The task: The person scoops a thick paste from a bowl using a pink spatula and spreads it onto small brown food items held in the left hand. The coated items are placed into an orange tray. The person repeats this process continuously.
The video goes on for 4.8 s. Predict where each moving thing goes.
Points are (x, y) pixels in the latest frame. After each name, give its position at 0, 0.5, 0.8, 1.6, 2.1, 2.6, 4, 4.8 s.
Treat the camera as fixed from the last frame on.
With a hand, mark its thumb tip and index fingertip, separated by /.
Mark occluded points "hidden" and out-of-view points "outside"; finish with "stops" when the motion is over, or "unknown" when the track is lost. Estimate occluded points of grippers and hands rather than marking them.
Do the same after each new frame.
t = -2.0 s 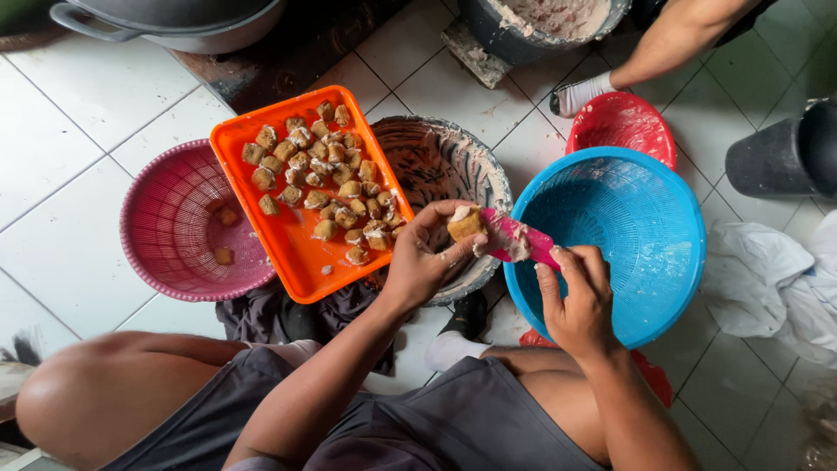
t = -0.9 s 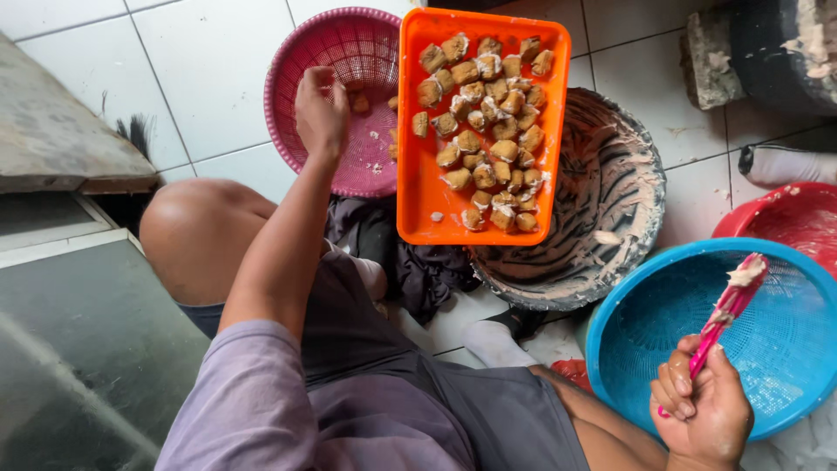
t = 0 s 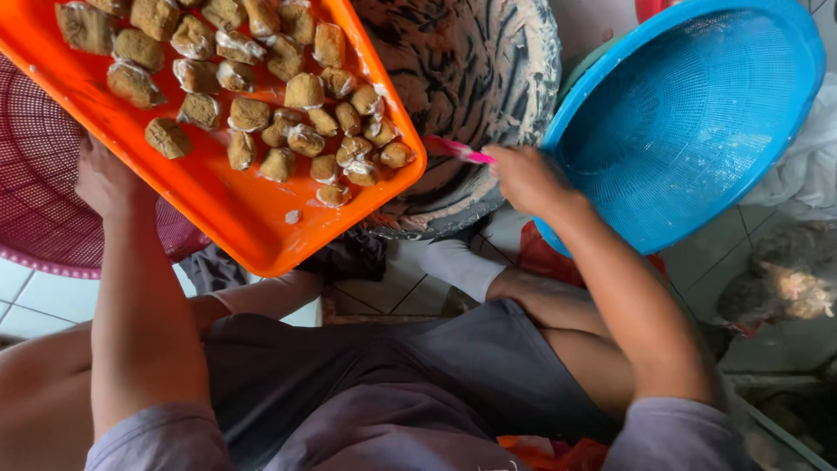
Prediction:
pink spatula: (460, 152) (408, 192) (393, 212) (665, 168) (688, 162) (711, 142) (711, 215) (522, 147)
brown fried tofu piece: hidden hidden hidden (491, 171) (493, 182) (525, 178) (543, 128) (288, 222)
left hand: (153, 140)/(109, 125) (165, 139)/(122, 131) (129, 144)/(113, 141) (540, 225)/(529, 214) (574, 239)/(563, 227) (593, 246)/(603, 238) (616, 246)/(630, 178) (326, 274)/(320, 216)
right hand: (500, 169)/(487, 157) (428, 196)/(403, 189) (432, 218)/(411, 209) (578, 262)/(594, 242) (606, 267)/(620, 241) (631, 244)/(628, 226) (716, 257)/(742, 231) (552, 182)/(540, 173)

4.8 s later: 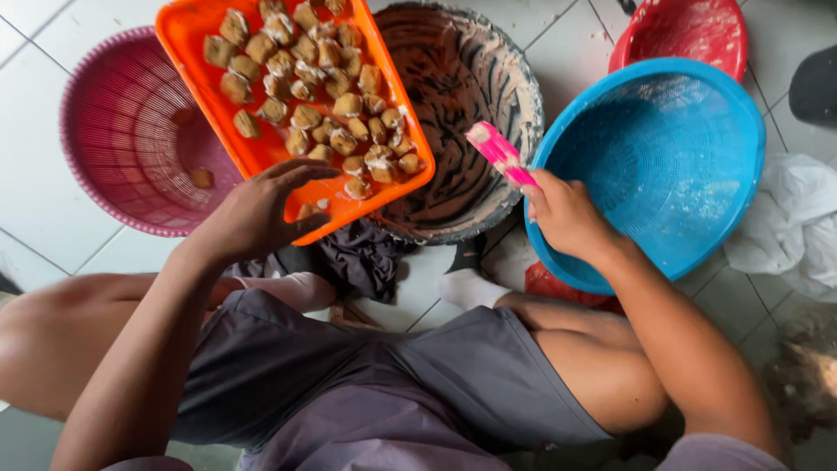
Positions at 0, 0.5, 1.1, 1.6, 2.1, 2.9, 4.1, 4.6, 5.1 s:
pink spatula: (504, 157) (446, 163) (430, 190) (416, 213) (460, 209) (541, 200) (620, 155) (624, 155) (592, 172)
brown fried tofu piece: hidden hidden hidden hidden hidden hidden (580, 194) (577, 206) (568, 136)
left hand: (327, 227)/(331, 183) (405, 274)/(404, 259) (383, 237)/(383, 236) (387, 235)/(386, 230) (358, 260)/(378, 264) (194, 120)/(192, 115) (567, 217)/(560, 192) (552, 210)/(560, 207) (552, 170)/(553, 151)
right hand: (528, 187)/(520, 182) (463, 170)/(462, 167) (407, 220)/(399, 214) (436, 222)/(434, 222) (483, 219)/(489, 222) (544, 233)/(542, 231) (575, 203)/(569, 194) (593, 218)/(578, 200) (616, 214)/(581, 204)

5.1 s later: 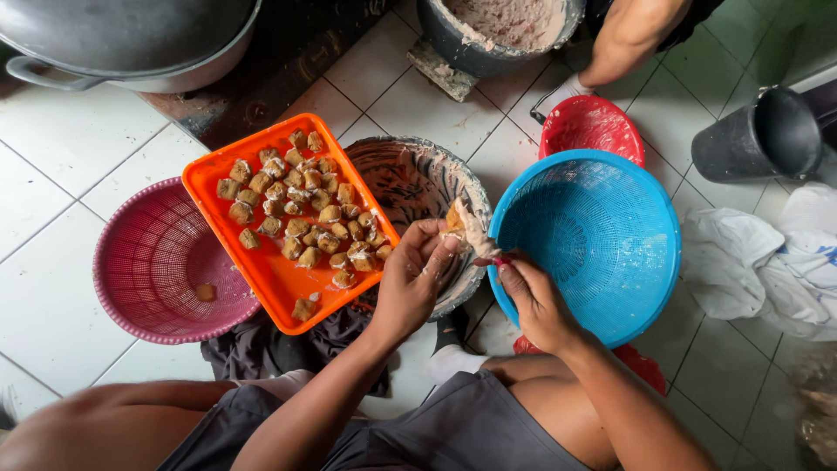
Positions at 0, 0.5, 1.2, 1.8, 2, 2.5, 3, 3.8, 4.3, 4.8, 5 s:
pink spatula: (481, 241) (495, 242) (523, 242) (525, 222) (504, 222) (511, 220) (541, 218) (535, 230) (522, 230) (534, 239) (550, 234)
brown fried tofu piece: (455, 220) (445, 234) (281, 256) (272, 267) stops
brown fried tofu piece: hidden hidden hidden hidden hidden (167, 227) (501, 271) (462, 241) (500, 245) (464, 215) (457, 194)
left hand: (448, 244)/(448, 232) (455, 255)/(441, 223) (279, 245)/(253, 225) (254, 286)/(246, 275) (267, 275)/(264, 270) (173, 221)/(156, 220) (499, 296)/(502, 272) (466, 237)/(465, 241) (505, 281)/(495, 207) (488, 237)/(462, 185) (467, 213)/(458, 159)
right hand: (506, 267)/(484, 267) (519, 266)/(527, 248) (542, 259)/(511, 279) (546, 235)/(519, 261) (524, 233)/(497, 257) (521, 249)/(500, 261) (495, 285)/(513, 269) (535, 267)/(515, 271) (543, 262)/(530, 255) (554, 266)/(560, 252) (566, 265)/(564, 254)

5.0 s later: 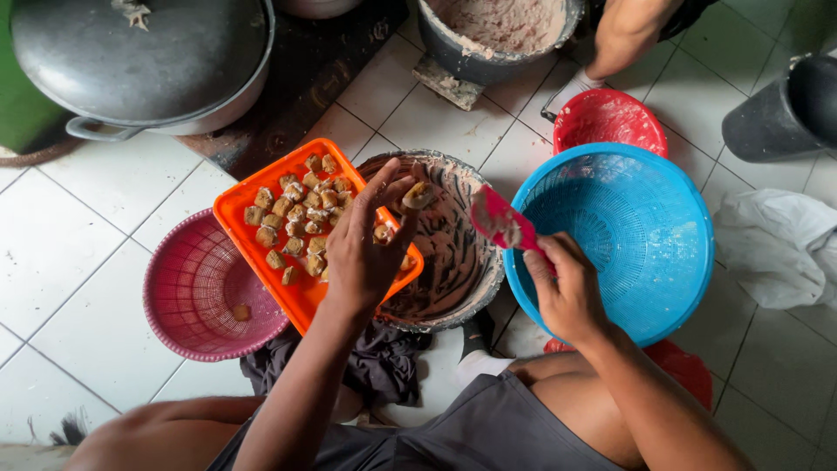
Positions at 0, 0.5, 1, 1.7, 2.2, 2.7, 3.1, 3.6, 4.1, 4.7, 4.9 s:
pink spatula: (507, 225) (467, 228) (501, 237) (461, 251) (443, 262) (425, 256) (410, 251) (439, 212) (462, 250) (456, 233) (455, 218)
brown fried tofu piece: (417, 196) (415, 217) (333, 273) (296, 312) stops
brown fried tofu piece: hidden hidden hidden hidden hidden hidden hidden hidden hidden (167, 282) (133, 231)
left hand: (416, 212)/(392, 162) (430, 225)/(397, 164) (343, 281)/(334, 240) (331, 340)/(325, 322) (370, 394)/(373, 383) (368, 395)/(371, 387) (338, 367)/(340, 358) (149, 279)/(137, 273) (229, 295)/(220, 269) (167, 282)/(166, 282) (143, 244)/(140, 244)
right hand: (525, 254)/(523, 243) (497, 263)/(485, 260) (519, 259)/(499, 276) (488, 260)/(485, 252) (436, 282)/(437, 278) (382, 294)/(378, 297) (413, 255)/(413, 273) (447, 210)/(452, 238) (486, 247)/(474, 286) (466, 246)/(467, 266) (458, 251)/(456, 258)

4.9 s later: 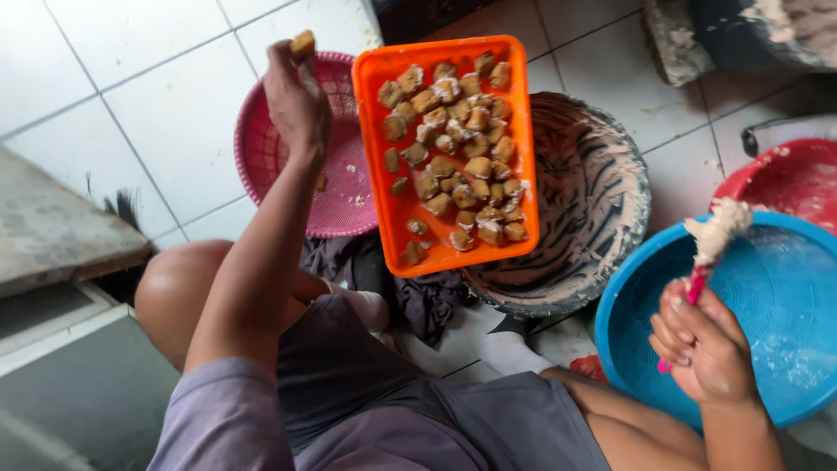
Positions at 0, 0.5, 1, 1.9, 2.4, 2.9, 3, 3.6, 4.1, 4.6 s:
pink spatula: (706, 259) (729, 310) (743, 315) (722, 319) (750, 335) (722, 335) (689, 319) (712, 348) (699, 311) (674, 285)
brown fried tofu piece: (302, 44) (598, 281) (601, 281) (631, 235) (645, 276) (631, 257) (611, 230) (446, 226) (420, 209) (420, 209)
left hand: (306, 67)/(302, 65) (650, 325)/(660, 299) (637, 315)/(649, 300) (664, 288)/(668, 259) (684, 337)/(702, 296) (680, 315)/(686, 283) (661, 297)/(667, 268) (469, 260)/(466, 240) (311, 125)/(296, 116) (381, 174)/(379, 150)
right hand: (680, 297)/(670, 301) (669, 350)/(676, 323) (686, 354)/(688, 332) (739, 363)/(681, 351) (765, 377)/(781, 358) (745, 379)/(731, 364) (717, 368)/(696, 358) (733, 378)/(675, 381) (723, 337)/(667, 356) (713, 303)/(647, 315)

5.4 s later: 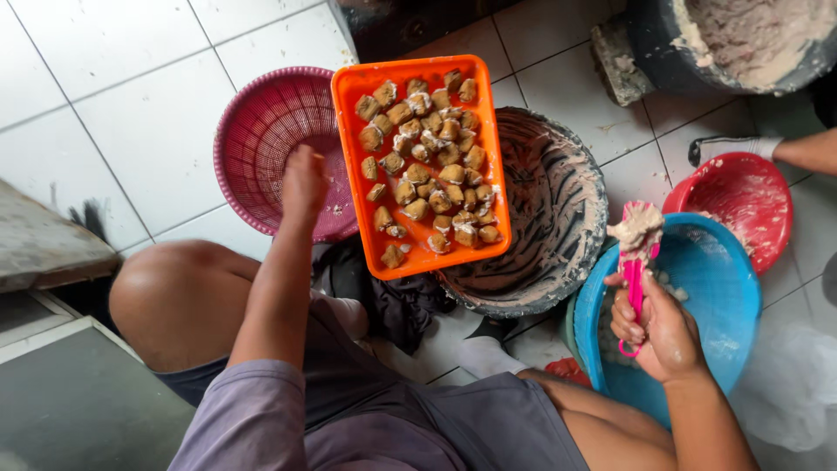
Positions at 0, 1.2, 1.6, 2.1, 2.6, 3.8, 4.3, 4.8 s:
pink spatula: (636, 255) (751, 279) (736, 289) (727, 310) (688, 304) (578, 243) (521, 280) (481, 305)
brown fried tofu piece: (311, 154) (605, 223) (639, 263) (620, 244) hidden (424, 259) stops
left hand: (318, 163)/(315, 164) (664, 256)/(657, 260) (714, 339)/(732, 271) (702, 320)/(710, 262) (677, 247)/(708, 229) (307, 185)/(311, 151) (343, 197)/(338, 183) (321, 204)/(311, 187)
right hand: (649, 273)/(608, 283) (714, 315)/(688, 309) (742, 334)/(712, 326) (741, 340)/(750, 332) (720, 345)/(729, 334) (592, 272)/(587, 275) (490, 258)/(488, 257) (477, 293)/(476, 297)

